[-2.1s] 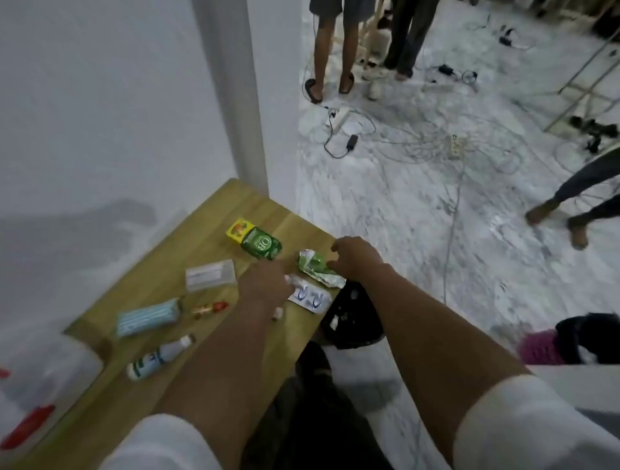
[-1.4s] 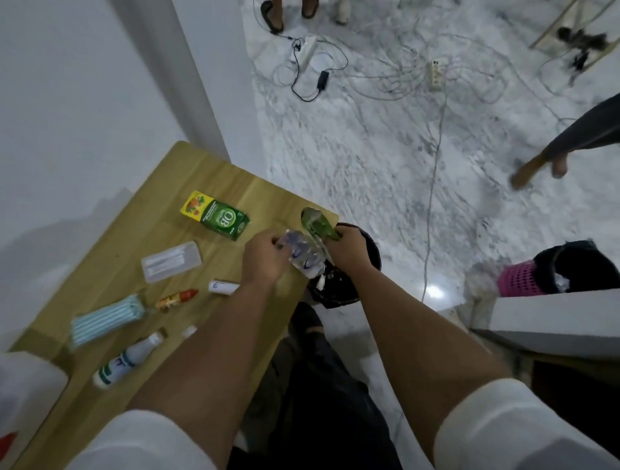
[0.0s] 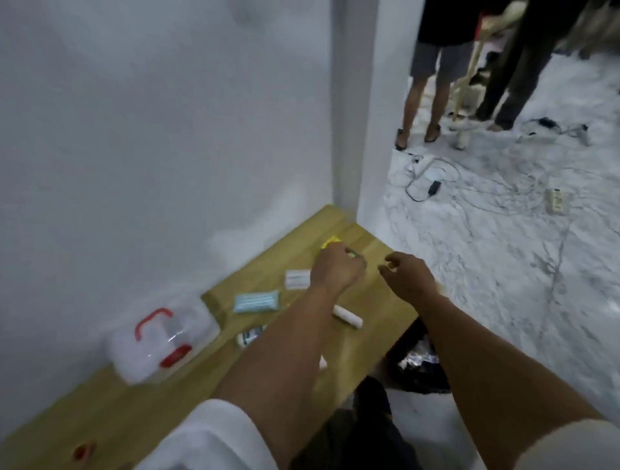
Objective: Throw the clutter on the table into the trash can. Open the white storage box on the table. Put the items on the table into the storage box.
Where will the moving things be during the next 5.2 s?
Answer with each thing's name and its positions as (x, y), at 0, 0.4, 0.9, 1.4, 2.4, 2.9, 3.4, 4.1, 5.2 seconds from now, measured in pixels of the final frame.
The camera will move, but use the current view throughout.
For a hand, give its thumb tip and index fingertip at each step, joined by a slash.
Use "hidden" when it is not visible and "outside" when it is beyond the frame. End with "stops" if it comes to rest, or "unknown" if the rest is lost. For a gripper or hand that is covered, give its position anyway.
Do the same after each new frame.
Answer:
white first-aid storage box with red latch: (163, 341) (163, 341) (167, 341) (192, 398) (201, 429) (204, 432) (207, 444) (208, 419) (211, 412)
green and yellow carton: (333, 243) (333, 243) (333, 243) (333, 243) (333, 243) (333, 243) (333, 243) (333, 243) (335, 257)
left hand: (361, 256)/(355, 257) (159, 307)/(147, 305) (138, 343)/(107, 341) (158, 398)/(120, 393) (175, 421)/(136, 421) (176, 428)/(138, 422) (206, 454)/(113, 460) (201, 444)/(143, 435) (205, 437)/(156, 417)
right hand: (377, 269)/(385, 262) (204, 288)/(218, 269) (168, 322)/(181, 285) (191, 376)/(204, 346) (207, 449)/(201, 408) (224, 448)/(213, 429) (202, 430)/(199, 417) (168, 327)/(187, 289) (346, 278)/(350, 257)

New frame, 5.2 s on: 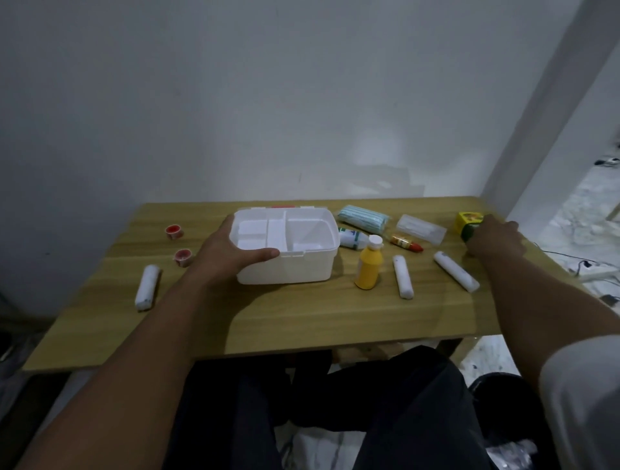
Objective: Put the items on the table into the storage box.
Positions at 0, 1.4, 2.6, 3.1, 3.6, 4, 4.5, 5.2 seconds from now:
green and yellow carton: (470, 225) (302, 234) (295, 231) stops
small clear plastic case: (421, 229) (421, 229) (421, 229) (407, 222) (368, 176) (301, 226) (291, 232) (291, 226)
right hand: (477, 244)/(492, 226) (313, 238)/(303, 221) (393, 198)/(389, 194) (412, 246)/(422, 227) (375, 200)/(384, 177) (314, 239)/(308, 217) (300, 246)/(286, 224) (293, 242)/(289, 222)

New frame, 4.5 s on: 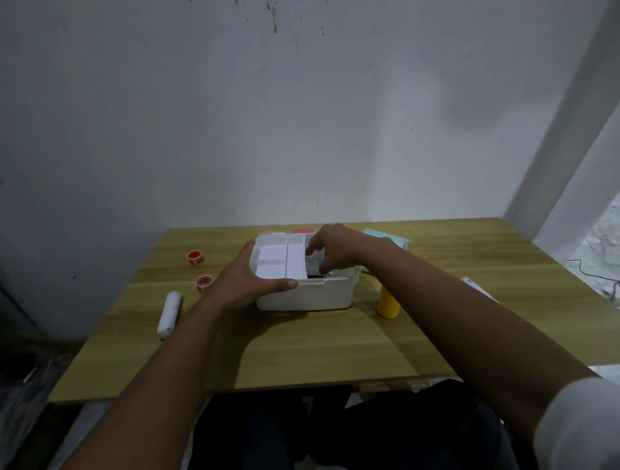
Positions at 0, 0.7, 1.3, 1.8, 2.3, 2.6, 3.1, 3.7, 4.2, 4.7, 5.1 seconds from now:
pack of blue face masks: (389, 237) (389, 237) (389, 237) (377, 232) (341, 258) (323, 269) hidden hidden hidden hidden hidden
white bottle with green label: (374, 265) (374, 265) (374, 265) (374, 265) (374, 265) (374, 265) (375, 265) (377, 265) (377, 203) (338, 254) (350, 246)
right hand: (321, 273)/(306, 250) (313, 268)/(309, 248) (361, 219)/(359, 215) (394, 240)/(394, 230) (362, 251)/(348, 241) (330, 273)/(329, 263) (318, 276)/(317, 272) (394, 268)/(397, 269) (371, 187)/(373, 173) (334, 237)/(326, 226) (360, 257)/(369, 244)

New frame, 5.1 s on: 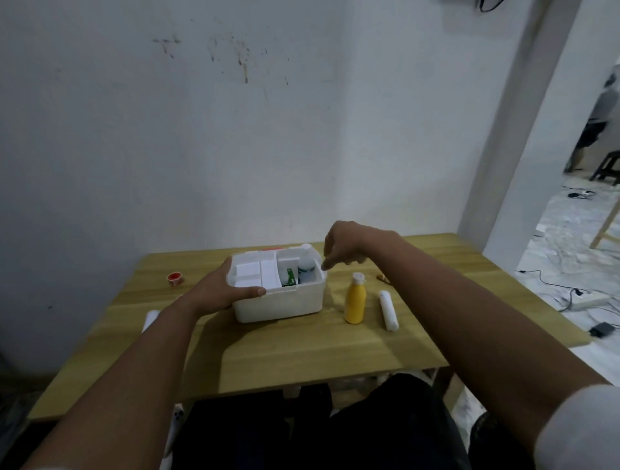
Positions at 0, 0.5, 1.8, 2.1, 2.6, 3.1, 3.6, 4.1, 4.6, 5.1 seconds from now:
yellow bottle with white cap: (356, 299) (337, 264) (302, 265) stops
small bottle with red pointed cap: (384, 279) (384, 279) hidden (350, 238) (293, 276) stops
white gauze roll: (388, 310) (388, 310) (388, 310) (388, 310) (388, 310) (388, 310) (388, 310) (398, 314) (377, 297) (303, 257)
white gauze roll: (419, 288) (419, 288) (419, 288) (419, 288) (419, 288) (419, 288) (410, 297) (402, 305) (382, 291) (309, 253)
right hand: (324, 268)/(332, 257) (342, 245)/(339, 237) (385, 285)/(382, 283) (349, 241)/(360, 241) (296, 259)/(291, 257) (297, 278)/(290, 271) (350, 251)/(356, 250) (393, 306)/(400, 302) (359, 289)/(374, 279) (297, 247)/(314, 243)

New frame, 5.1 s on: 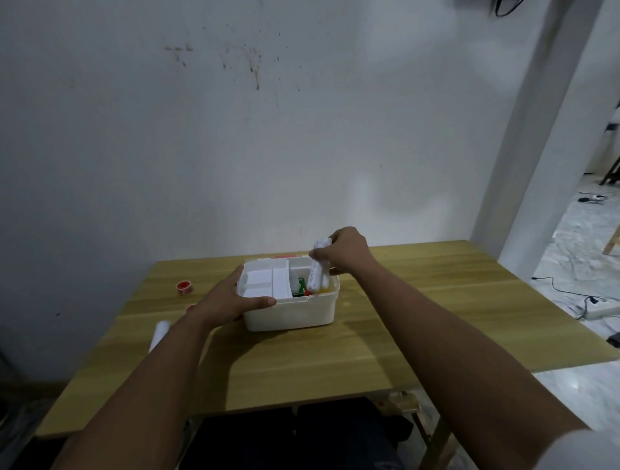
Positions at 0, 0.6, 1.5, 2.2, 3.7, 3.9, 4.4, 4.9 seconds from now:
white gauze roll: (316, 266) (317, 269) (320, 282) (318, 286) stops
white gauze roll: (325, 265) (324, 260) (326, 274) (330, 283) stops
white gauze roll: (159, 334) (159, 334) (159, 334) (159, 334) (214, 275) (266, 271) (279, 280) (279, 280)
left hand: (275, 299)/(258, 264) (275, 299)/(259, 263) (277, 299)/(259, 263) (276, 299)/(259, 264) (224, 259)/(213, 260) (275, 254)/(261, 253) (230, 247)/(229, 252) (203, 306)/(192, 299)
right hand: (310, 256)/(327, 252) (308, 267)/(322, 249) (309, 288)/(319, 262) (327, 276)/(335, 281) (315, 304)/(327, 256) stops

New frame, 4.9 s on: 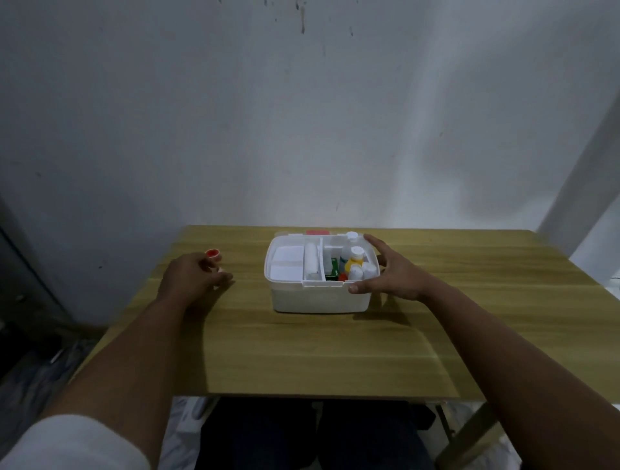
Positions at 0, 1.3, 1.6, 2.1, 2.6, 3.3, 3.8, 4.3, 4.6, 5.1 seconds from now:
small red tape roll: (213, 255) (219, 273) (220, 278) (265, 238) (283, 260) hidden hidden hidden hidden (274, 259)
small red tape roll: (217, 272) (227, 280) (231, 284) (275, 241) (281, 255) (289, 272) (294, 273) (292, 269) (291, 267) (290, 264)
left hand: (230, 278)/(219, 270) (240, 289)/(227, 268) (245, 292)/(228, 273) (290, 249)/(276, 234) (306, 267)/(293, 252) (287, 264)/(288, 261) (302, 269)/(298, 264) (297, 269)/(298, 260) (300, 266)/(300, 266) (272, 214)/(272, 237)
right hand: (351, 292)/(364, 236) (346, 293)/(366, 235) (347, 291)/(366, 237) (347, 291)/(364, 237) (350, 291)/(365, 238) (350, 291)/(366, 238) (350, 291)/(366, 238) (350, 291)/(367, 238) (351, 289)/(366, 238) (359, 212)/(357, 236)

